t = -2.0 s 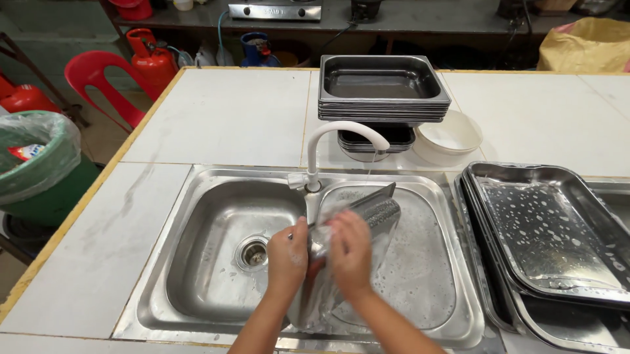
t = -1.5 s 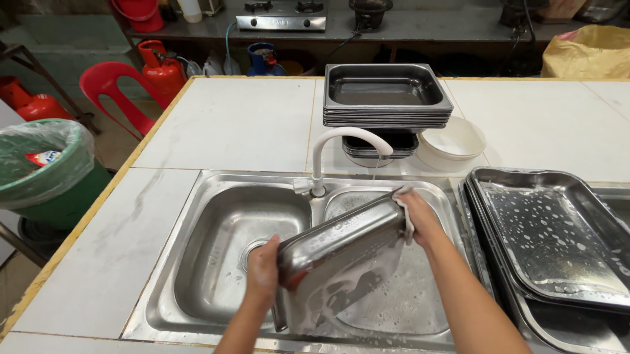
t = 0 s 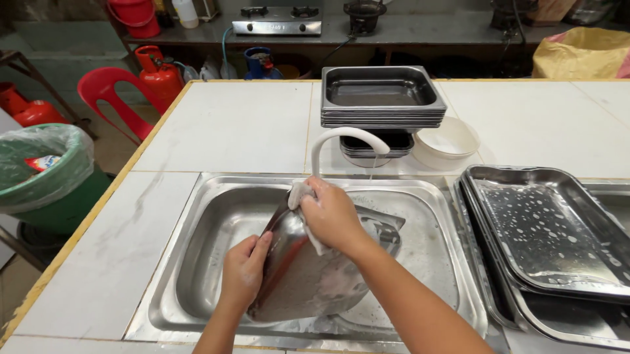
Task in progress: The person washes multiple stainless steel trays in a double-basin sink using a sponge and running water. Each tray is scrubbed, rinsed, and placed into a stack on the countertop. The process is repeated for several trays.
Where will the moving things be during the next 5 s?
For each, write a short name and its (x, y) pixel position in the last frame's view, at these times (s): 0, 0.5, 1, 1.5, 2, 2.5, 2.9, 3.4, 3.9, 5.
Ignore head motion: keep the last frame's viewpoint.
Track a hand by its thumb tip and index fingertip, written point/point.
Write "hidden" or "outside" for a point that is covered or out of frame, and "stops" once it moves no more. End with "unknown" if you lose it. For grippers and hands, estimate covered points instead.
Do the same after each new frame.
steel tray with dark interior: (320, 265) (295, 276) (303, 276) (285, 286) (276, 295) (298, 271) (346, 253) (452, 221) (527, 208) (556, 214)
gray dishwashing cloth: (305, 206) (367, 225) (245, 252) (327, 266) (319, 238) (376, 274) (404, 298) (433, 300) (469, 303) (450, 284)
left hand: (267, 235)/(263, 258) (215, 262)/(233, 275) (235, 270)/(251, 273) (219, 279)/(237, 283) (205, 299)/(224, 304) (230, 268)/(248, 274) (350, 273)/(331, 262) (477, 289)/(460, 267) (536, 254)/(550, 246) (464, 137)/(456, 141)
right hand: (310, 196)/(303, 193) (365, 213)/(356, 217) (248, 272)/(253, 244) (298, 277)/(301, 253) (318, 225)/(318, 224) (380, 255)/(371, 256) (403, 277)/(391, 274) (438, 254)/(422, 256) (490, 276)/(455, 269) (458, 273)/(434, 269)

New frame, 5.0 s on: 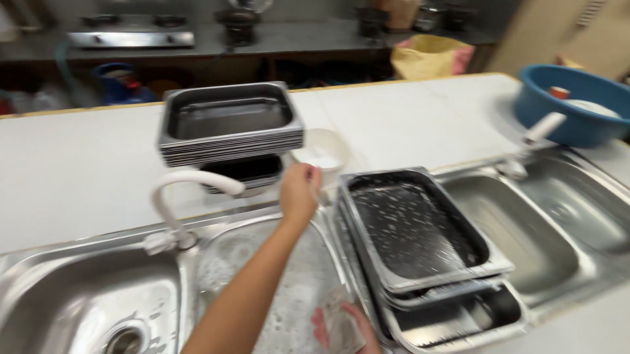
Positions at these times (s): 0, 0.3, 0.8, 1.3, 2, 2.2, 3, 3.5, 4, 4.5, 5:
steel tray with dark interior: (229, 114) (229, 114) (229, 114) (229, 114) (235, 111) (231, 110) (234, 222) outside outside outside outside
gray dishwashing cloth: (341, 320) (325, 220) (311, 126) (315, 126) (313, 124) (312, 119) (341, 180) (306, 287) (266, 298) outside outside
left hand: (318, 168)/(313, 172) (198, 143)/(196, 148) (159, 143)/(156, 143) (159, 147)/(154, 153) (175, 129)/(176, 136) (169, 118)/(171, 123) (137, 302)/(135, 283) outside outside outside outside
right hand: (346, 305)/(324, 306) (315, 221)/(314, 222) (308, 127)/(309, 123) (313, 128)/(311, 125) (304, 116)/(303, 120) (307, 114)/(306, 115) (329, 187)/(326, 179) (297, 298)/(312, 280) (262, 292)/(269, 282) outside outside

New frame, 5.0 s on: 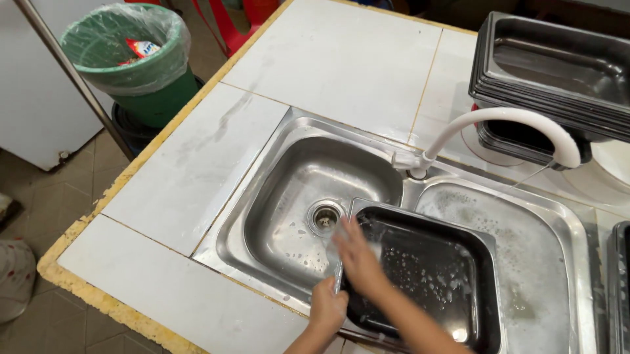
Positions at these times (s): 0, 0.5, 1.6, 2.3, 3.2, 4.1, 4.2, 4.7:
steel tray with dark interior: (421, 278) (423, 281) (426, 279) (420, 287) (427, 289) (435, 299) (435, 300) (422, 288)
gray dishwashing cloth: (341, 248) (347, 206) (351, 227) (467, 252) (399, 335) (380, 298) (376, 280) (459, 253)
left hand: (341, 293)/(343, 288) (343, 296)/(347, 294) (344, 298)/(346, 298) (344, 298)/(346, 294) (354, 289)/(349, 305) (350, 277)/(349, 289) (349, 279)/(351, 289) (349, 297)/(349, 297)
right hand: (342, 250)/(331, 237) (339, 211)/(339, 204) (350, 236)/(346, 227) (478, 223)/(482, 230) (392, 345)/(408, 321) (365, 319)/(364, 287) (353, 290)/(360, 262) (430, 255)/(457, 239)

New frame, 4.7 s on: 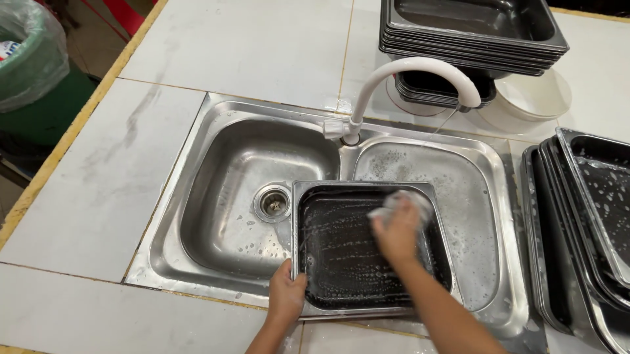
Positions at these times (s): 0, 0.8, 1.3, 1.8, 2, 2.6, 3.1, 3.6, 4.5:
steel tray with dark interior: (370, 248) (376, 251) (381, 249) (385, 251) (378, 243) (377, 253) (441, 280) (439, 259) (419, 248)
gray dishwashing cloth: (399, 207) (422, 228) (327, 231) (327, 215) (314, 231) (422, 307) (555, 249) (402, 227) (489, 184)
left hand: (305, 275)/(305, 274) (308, 271)/(302, 256) (310, 273)/(302, 263) (306, 251)/(310, 268) (296, 243)/(307, 255) (303, 257)/(296, 228) (362, 216)/(350, 229) (361, 191)/(357, 221) (359, 211)/(357, 242)
right hand: (375, 216)/(395, 196) (407, 242)/(419, 221) (319, 255)/(322, 228) (330, 226)/(326, 208) (303, 250)/(304, 250) (434, 332)/(423, 308) (543, 256)/(560, 244) (415, 240)/(404, 221) (489, 173)/(501, 166)

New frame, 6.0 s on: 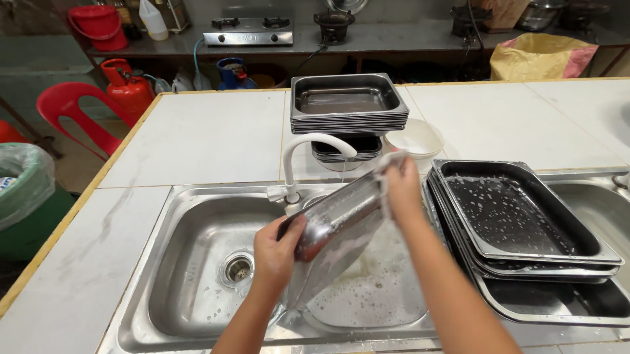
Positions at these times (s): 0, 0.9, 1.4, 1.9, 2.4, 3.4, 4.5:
steel tray with dark interior: (337, 236) (295, 269) (288, 278) (281, 284) (271, 289) (266, 294) (411, 210)
gray dishwashing cloth: (389, 175) (288, 214) (344, 253) (214, 287) (236, 303) (339, 275) (412, 273)
left hand: (300, 219)/(306, 228) (215, 261)/(226, 283) (199, 275)/(215, 292) (203, 283)/(220, 287) (194, 293)/(214, 296) (179, 303)/(201, 304) (433, 260)/(412, 243)
right hand: (389, 163)/(389, 151) (286, 210)/(281, 206) (348, 233)/(345, 235) (217, 300)/(220, 267) (247, 311)/(239, 285) (339, 256)/(336, 254) (422, 247)/(406, 246)

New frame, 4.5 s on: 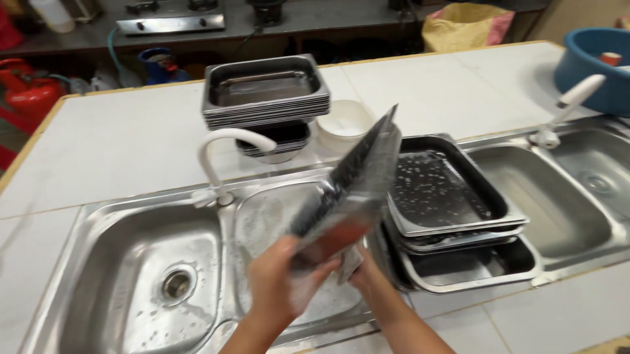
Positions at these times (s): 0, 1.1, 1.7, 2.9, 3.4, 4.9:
steel tray with dark interior: (349, 197) (427, 185) (444, 179) stops
steel tray with dark interior: (264, 85) (264, 85) (264, 85) (264, 85) (261, 86) (267, 63)
gray dishwashing cloth: (348, 264) (362, 257) (326, 253) hidden hidden hidden
left hand: (332, 263)/(307, 250) (474, 225)/(473, 218) (284, 262)/(280, 260) (205, 114)/(202, 117) (207, 117)/(205, 124) (207, 96)/(207, 99)
right hand: (355, 235)/(340, 237) (377, 251)/(355, 260) (323, 260)/(330, 245) (321, 94)/(328, 95) (320, 91)/(326, 101) (315, 64)/(318, 69)

